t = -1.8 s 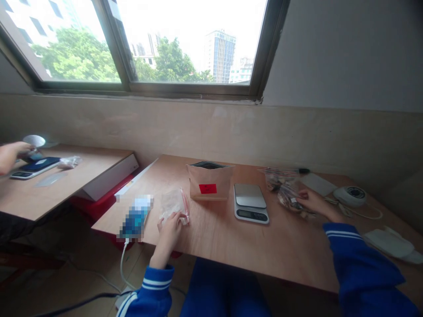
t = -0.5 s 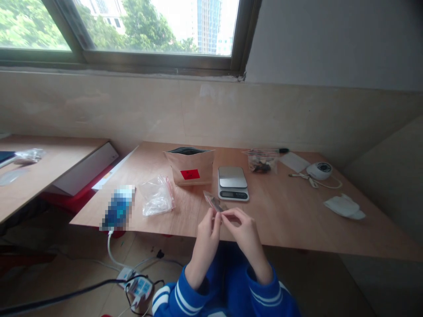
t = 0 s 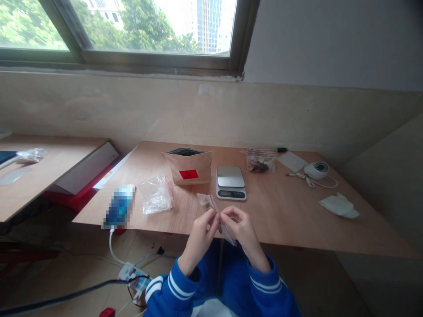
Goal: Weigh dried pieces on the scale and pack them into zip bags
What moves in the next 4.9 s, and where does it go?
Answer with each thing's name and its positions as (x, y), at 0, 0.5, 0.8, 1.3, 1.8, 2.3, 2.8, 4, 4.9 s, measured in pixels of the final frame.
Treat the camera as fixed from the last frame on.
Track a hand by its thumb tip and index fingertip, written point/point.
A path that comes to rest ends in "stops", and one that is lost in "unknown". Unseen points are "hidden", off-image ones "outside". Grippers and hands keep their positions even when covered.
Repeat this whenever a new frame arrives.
clear zip bag of tan and dark dried slices: (215, 216) (227, 211) (213, 206) (209, 203) (205, 204) (204, 202) (202, 200) stops
bunch of tan and brown dried slices: hidden hidden hidden hidden hidden (208, 196) (216, 189) (210, 151) (189, 145)
left hand: (219, 216)/(218, 226) (210, 221)/(213, 230) (206, 212)/(212, 203) (204, 210)/(199, 197) (200, 205)/(198, 197) (203, 206)/(201, 200) (195, 202)/(195, 194) stops
right hand: (220, 213)/(223, 218) (241, 191)/(242, 195) (232, 188)/(234, 190) (215, 201)/(214, 191) (204, 205)/(202, 191) (201, 198)/(200, 190) (206, 189)/(206, 184) (211, 147)/(216, 139) (187, 147)/(183, 135)

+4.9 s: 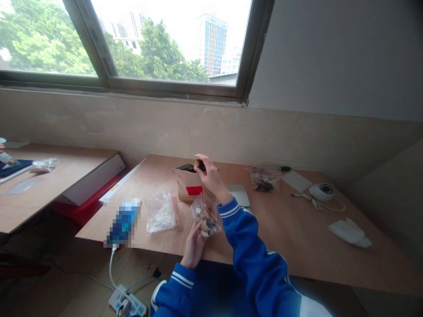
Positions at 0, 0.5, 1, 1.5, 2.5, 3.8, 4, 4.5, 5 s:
clear zip bag of tan and dark dried slices: (206, 217) (207, 218) (203, 218) (202, 218) (202, 219) (199, 213) (198, 211) (200, 201) (213, 206)
left hand: (201, 223)/(203, 214) (201, 223)/(203, 215) (199, 225)/(199, 215) (198, 226)/(198, 217) (202, 226)/(202, 215) (192, 219)/(194, 207) (193, 219)/(192, 206) (196, 209)/(197, 196) (204, 212)/(203, 201)
right hand: (197, 167)/(194, 155) (194, 175)/(187, 173) (222, 207)/(215, 206) (214, 209)/(207, 209) (209, 220)/(206, 209) (194, 170)/(186, 169) (194, 173)/(186, 168) (214, 205)/(210, 203) (210, 216)/(209, 209)

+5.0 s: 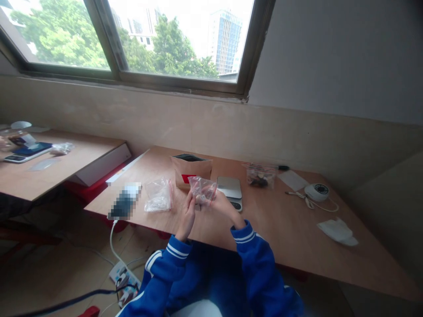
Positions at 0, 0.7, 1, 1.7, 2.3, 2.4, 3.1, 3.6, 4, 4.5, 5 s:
clear zip bag of tan and dark dried slices: (203, 192) (195, 194) (188, 193) (156, 192) (168, 192) (168, 194) (176, 200) (164, 195) (188, 184) (165, 196) (164, 189)
empty clear zip bags: (159, 195) (159, 195) (159, 195) (159, 195) (160, 196) (157, 197) (125, 198) (127, 197) (161, 195) (160, 191) (160, 191)
bunch of pale dried slices: hidden hidden (193, 197) (189, 148) hidden hidden hidden hidden hidden hidden hidden
left hand: (194, 196)/(195, 187) (186, 196)/(186, 188) (180, 194)/(180, 186) (150, 192)/(145, 187) (168, 192)/(170, 185) (162, 190)/(163, 181) (168, 191)/(167, 183) (138, 201)/(141, 197) (163, 205)/(171, 205) (124, 205)/(127, 200) (136, 198)/(117, 201)
right hand: (199, 199)/(199, 194) (190, 202)/(191, 198) (191, 198)/(191, 193) (191, 150)/(192, 146) (190, 163)/(184, 157) (197, 170)/(190, 164) (219, 194)/(213, 191) (174, 214)/(172, 201) (196, 193)/(193, 187) (160, 216)/(163, 201) (160, 206)/(164, 193)

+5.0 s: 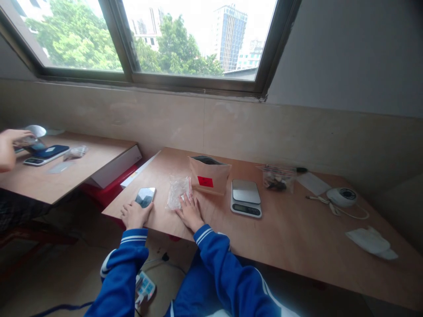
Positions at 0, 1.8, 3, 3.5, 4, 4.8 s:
clear zip bag of dark brown dried pieces: (278, 180) hidden (263, 238) (229, 218) (218, 210) (229, 222)
left hand: (152, 202)/(133, 204) (210, 224)/(217, 223) (212, 220)/(212, 210) (216, 218)/(204, 202) (214, 217)/(209, 212) (217, 223)/(217, 233)

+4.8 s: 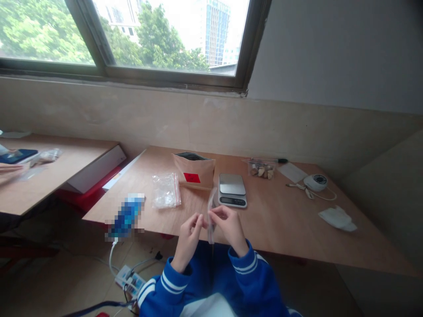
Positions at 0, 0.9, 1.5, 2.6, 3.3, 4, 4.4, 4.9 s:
clear zip bag of dark brown dried pieces: (212, 214) (202, 212) (213, 206) (205, 196) (203, 198) (202, 201) stops
bunch of brown dried pieces: hidden hidden hidden (208, 198) (204, 198) (212, 166) (193, 158) (194, 158)
left hand: (201, 217)/(203, 226) (202, 211)/(205, 223) (196, 212)/(198, 229) (199, 201)/(204, 197) (199, 202)/(202, 198) (194, 200)/(198, 196) stops
right hand: (207, 211)/(209, 215) (204, 208)/(203, 212) (227, 190)/(228, 194) (204, 206)/(199, 200) (203, 204)/(198, 197) (211, 167)/(213, 163) (191, 160)/(187, 158) (192, 157)/(190, 160)

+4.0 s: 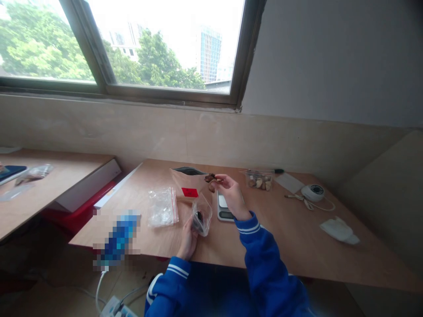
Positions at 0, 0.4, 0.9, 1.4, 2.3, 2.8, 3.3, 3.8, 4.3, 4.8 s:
bunch of brown dried pieces: (212, 180) (192, 173) (194, 172) (193, 166) hidden hidden hidden hidden hidden hidden
bunch of dark dried pieces: hidden hidden hidden hidden hidden (204, 214) (211, 203) (195, 167) hidden hidden
left hand: (193, 215)/(198, 211) (193, 215)/(198, 210) (193, 214)/(198, 209) (193, 215)/(199, 211) (199, 219)/(198, 208) (198, 221)/(199, 217) (191, 220)/(193, 214) (188, 219)/(189, 214) (185, 220)/(186, 213) (187, 224)/(188, 213)
right hand: (211, 182)/(213, 178) (190, 175)/(186, 173) (192, 172)/(189, 175) (188, 166)/(188, 167) (204, 217)/(202, 213) (200, 222)/(199, 215) (208, 210)/(212, 202) (192, 172)/(194, 165) (193, 179)/(189, 169) (200, 198)/(202, 199)

